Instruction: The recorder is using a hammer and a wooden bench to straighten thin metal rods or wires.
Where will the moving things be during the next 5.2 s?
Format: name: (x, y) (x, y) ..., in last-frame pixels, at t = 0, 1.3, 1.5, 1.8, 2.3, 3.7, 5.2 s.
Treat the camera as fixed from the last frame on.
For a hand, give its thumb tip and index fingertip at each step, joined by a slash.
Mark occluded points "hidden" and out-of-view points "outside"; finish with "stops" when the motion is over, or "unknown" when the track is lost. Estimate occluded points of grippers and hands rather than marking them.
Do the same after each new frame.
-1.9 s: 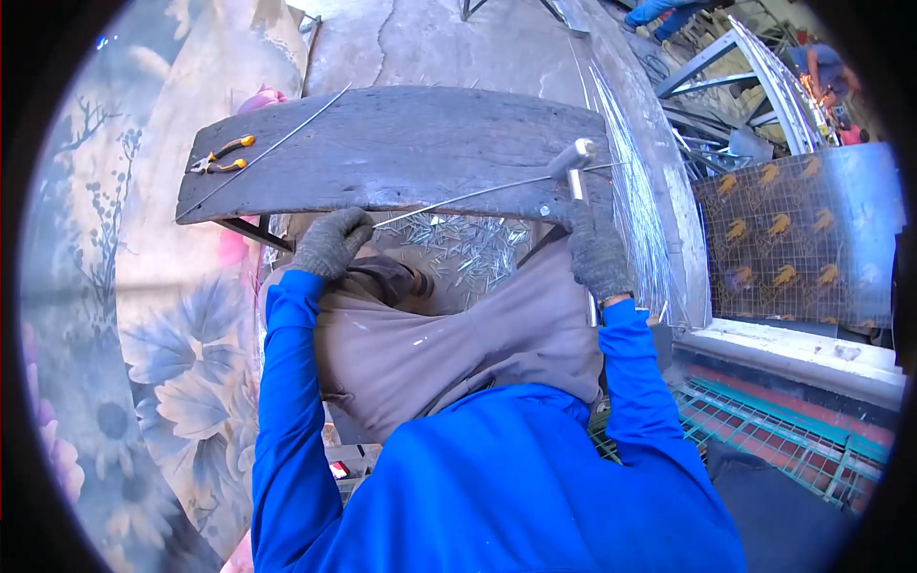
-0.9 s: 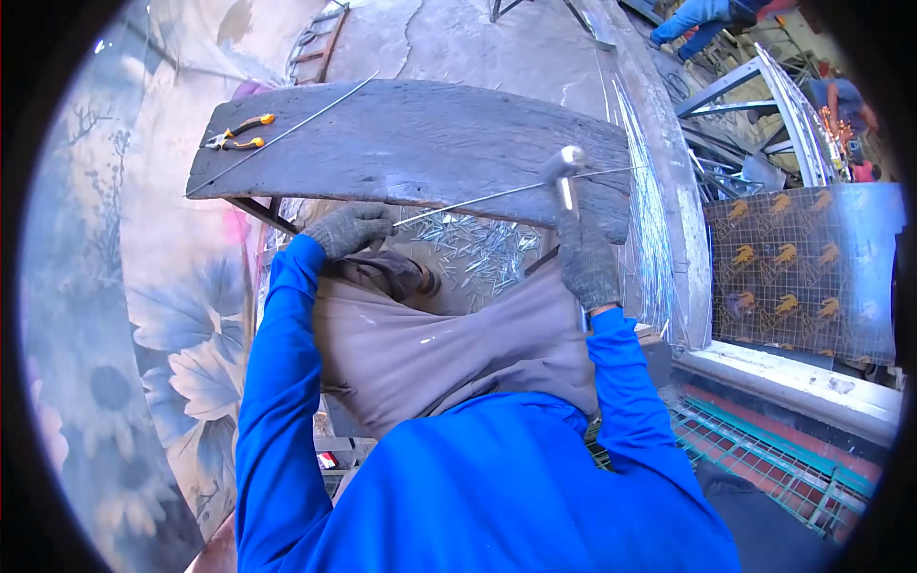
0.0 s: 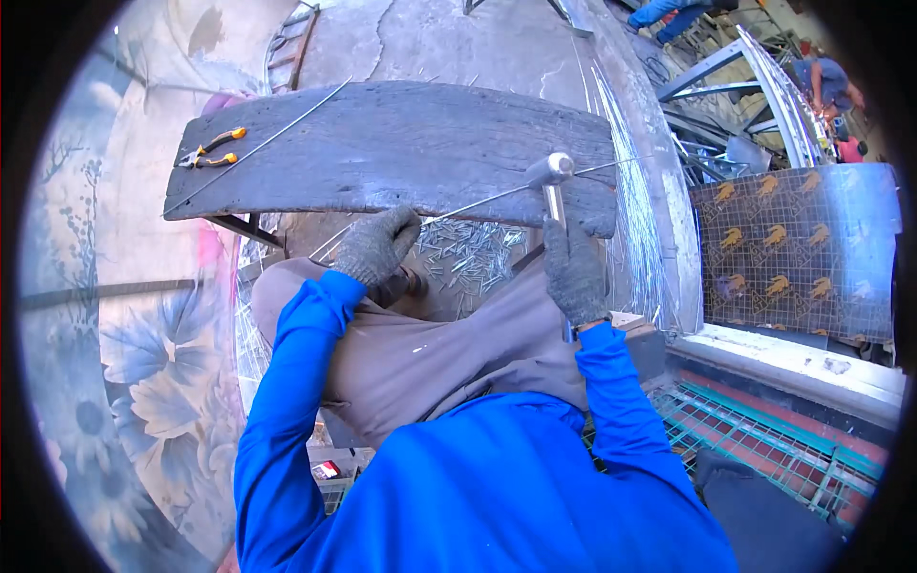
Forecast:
steel T-shaped hammer: (556, 208) (560, 197) (560, 194) (581, 212) (571, 217) (556, 220) (557, 222)
thin metal rod: (484, 201) (492, 201) (491, 200) (484, 154) (506, 181) hidden (575, 206)
left hand: (413, 233)/(409, 228) (416, 240)/(413, 235) (415, 237)/(411, 232) (433, 241)/(434, 230) (491, 176)/(521, 173) (339, 209)/(338, 152) (559, 233)/(588, 238)
right hand: (552, 229)/(566, 223) (560, 244)/(557, 210) (560, 238)/(558, 208) (565, 264)/(574, 226) (561, 236)/(551, 244) (544, 238)/(542, 239) (548, 240)/(544, 242)

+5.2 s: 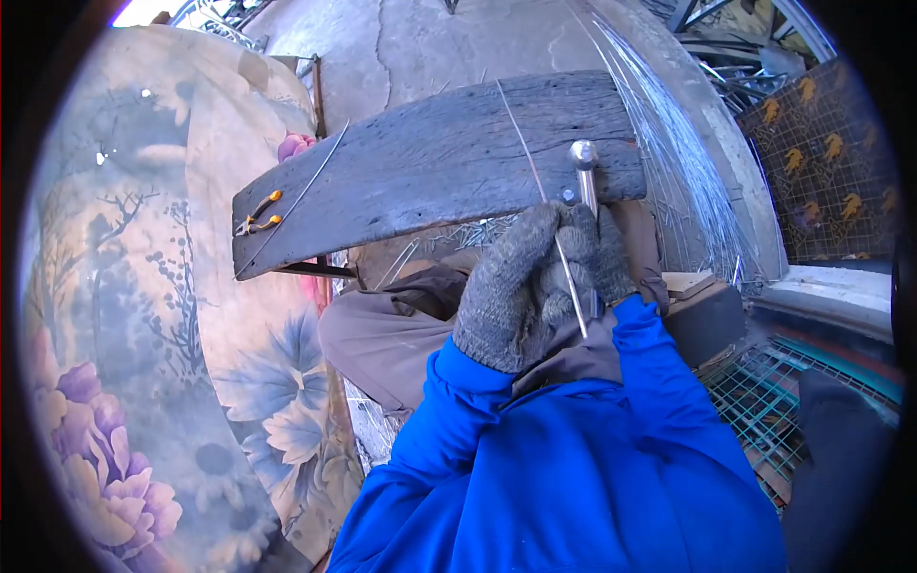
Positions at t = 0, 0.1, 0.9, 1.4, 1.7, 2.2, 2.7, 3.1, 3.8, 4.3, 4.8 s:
steel T-shaped hammer: (587, 193) (590, 193) (586, 190) (594, 187) (589, 187) (610, 169) (593, 163) (584, 156) (600, 172) (590, 157) (558, 169)
thin metal rod: (537, 180) (534, 178) (455, 152) (455, 168) (454, 198) (458, 210) stops
left hand: (528, 213)/(563, 209) (520, 207)/(554, 202) (396, 271)/(392, 268) (340, 284)/(342, 279) (331, 294)/(333, 285) (323, 308)/(324, 300) (322, 316)/(325, 307) (321, 319)/(323, 310) (323, 307)/(323, 302) stops
right hand: (581, 215)/(582, 217) (579, 218)/(583, 214) (579, 211)/(581, 214) (587, 215)/(586, 211) (581, 207)/(580, 216) (611, 189)/(610, 197) (593, 191)/(604, 187) (586, 179)/(601, 173) (593, 210)/(602, 198) (586, 185)/(595, 185) (561, 193)/(572, 194)

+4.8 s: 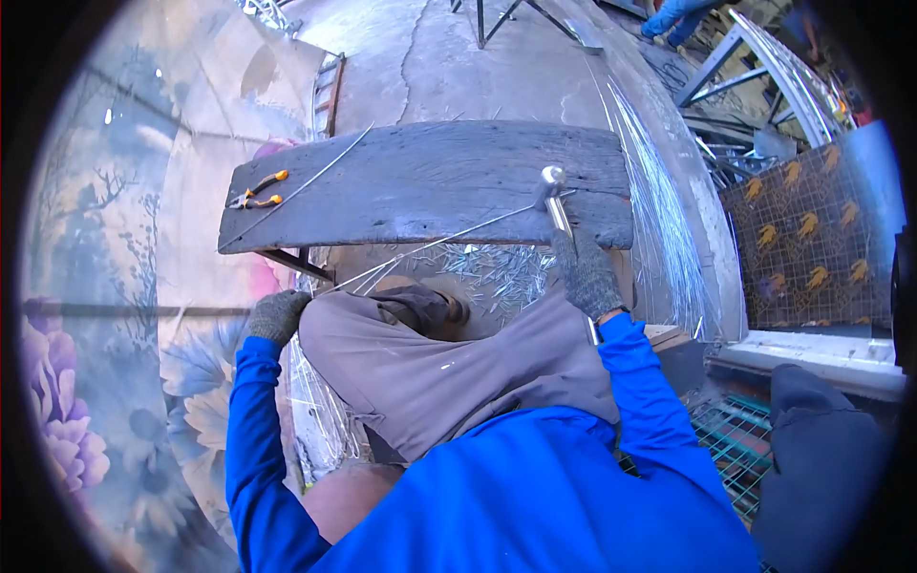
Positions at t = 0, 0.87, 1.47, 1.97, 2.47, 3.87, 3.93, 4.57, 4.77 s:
steel T-shaped hammer: (559, 216) (525, 233) (607, 247) (600, 247) (598, 248) (540, 166) (540, 164) (570, 171) (586, 170)
thin metal rod: (447, 238) (432, 245) (448, 220) (534, 193) (545, 188) (518, 218) (516, 217) (526, 229) (561, 224)
left hand: (303, 311)/(305, 305) (304, 309)/(305, 303) (437, 298)/(450, 286) (526, 200)/(559, 191) (529, 190)/(563, 173) (527, 306)/(527, 318) (527, 304)/(527, 316) (534, 301)/(543, 311) (555, 248)/(588, 253)
right hand: (558, 239)/(566, 241) (527, 269)/(534, 255) (609, 254)/(594, 271) (603, 258)/(582, 271) (599, 260)/(581, 270) (539, 185)/(550, 174) (540, 183)/(552, 166) (564, 188)/(575, 180) (582, 188)/(590, 188)

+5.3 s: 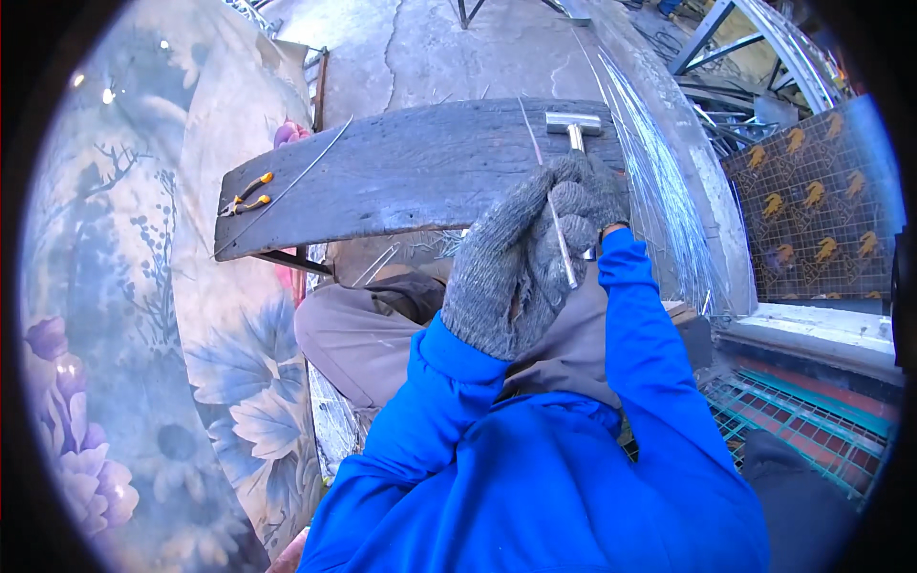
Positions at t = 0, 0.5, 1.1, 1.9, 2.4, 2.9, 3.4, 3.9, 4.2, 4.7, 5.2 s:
steel T-shaped hammer: (577, 145) (576, 152) (582, 159) (548, 142) (535, 134) (570, 150) (582, 146) (574, 146) (582, 153) (577, 148) (540, 139)
thin metal rod: (545, 175) (522, 208) (528, 198) (531, 196) (528, 197) (509, 207) (557, 177) (547, 184) (525, 213) (513, 215) (516, 215)
left hand: (519, 183)/(561, 165) (527, 302)/(531, 303) (539, 300)/(534, 309) (541, 302)/(537, 311) (537, 303)/(533, 312) (490, 235)/(524, 237) (523, 167)/(571, 176) (518, 177)/(572, 179) (522, 295)/(535, 302) (516, 323)/(515, 334) (521, 326)/(521, 335)
right hand: (571, 162)/(574, 162) (567, 160)/(571, 164) (582, 150)/(572, 160) (550, 170)/(559, 147) (534, 149)/(545, 137) (566, 156)/(561, 168) (575, 162)/(571, 166) (570, 165)/(572, 171) (577, 163)/(572, 172) (573, 165)/(570, 172) (542, 166)/(552, 145)

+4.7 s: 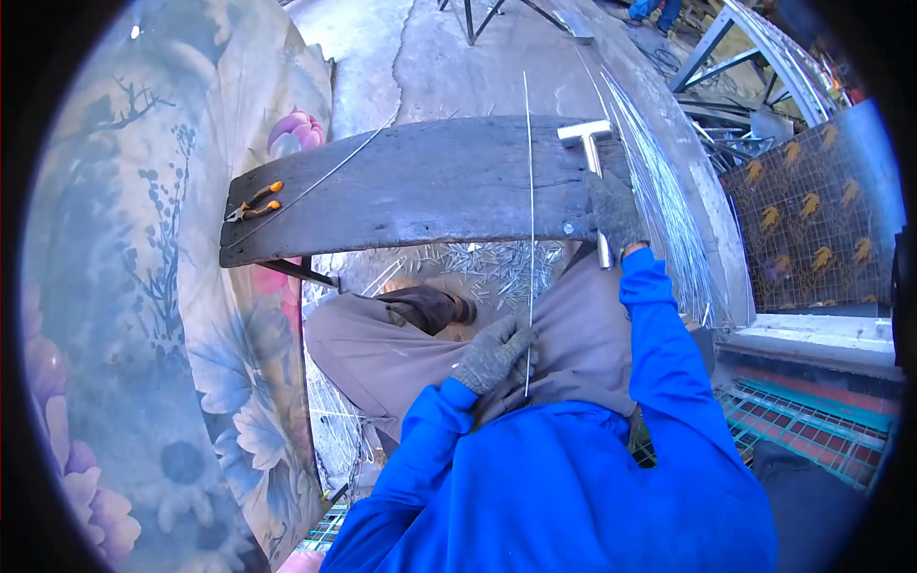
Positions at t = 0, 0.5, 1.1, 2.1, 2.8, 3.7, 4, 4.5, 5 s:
steel T-shaped hammer: (593, 163) (559, 153) (585, 162) (581, 157) stops
thin metal rod: (532, 226) (535, 226) (545, 234) (583, 170) (593, 172) (586, 173) (581, 181) (546, 200) (543, 200)
left hand: (534, 334)/(531, 345) (537, 337)/(536, 346) (526, 282)/(555, 287) (558, 165)/(591, 168) (573, 160)/(606, 179) (575, 200)/(602, 185) (567, 209)/(597, 194) (557, 290)/(561, 286) (554, 315)/(543, 318)
right hand: (589, 179)/(585, 186) (561, 179)/(570, 160) (579, 188)/(597, 171) (575, 175)/(587, 168) stops

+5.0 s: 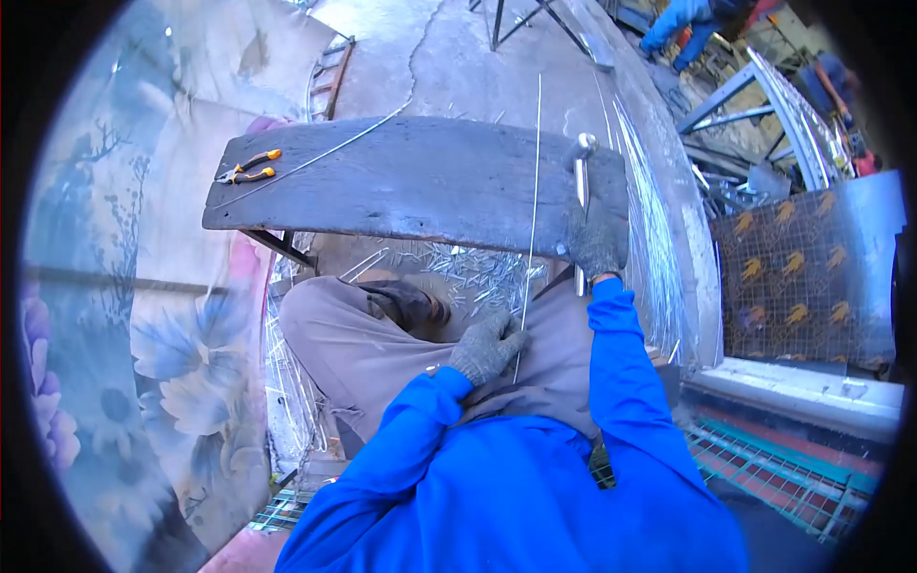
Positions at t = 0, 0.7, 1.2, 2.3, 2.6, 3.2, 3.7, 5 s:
steel T-shaped hammer: (582, 183) (555, 157) (542, 157) (587, 173) (584, 176) (575, 169) (575, 171) (571, 186)
thin metal rod: (533, 223) (529, 232) (530, 234) (534, 205) (557, 189) (574, 204) (586, 214) (518, 216)
left hand: (526, 337)/(515, 339) (527, 352)/(513, 355) (535, 355)/(522, 353) (545, 267)/(548, 280) (535, 206)/(567, 211) (545, 211)/(572, 212) (589, 265)/(587, 234) (523, 318)/(518, 330)
right hand: (568, 206)/(582, 202) (539, 187)/(554, 172) (544, 186)/(543, 161) (574, 186)/(582, 184) (574, 182)/(570, 194) (563, 174)/(565, 192) (564, 175)/(566, 188) (566, 219)/(579, 203)

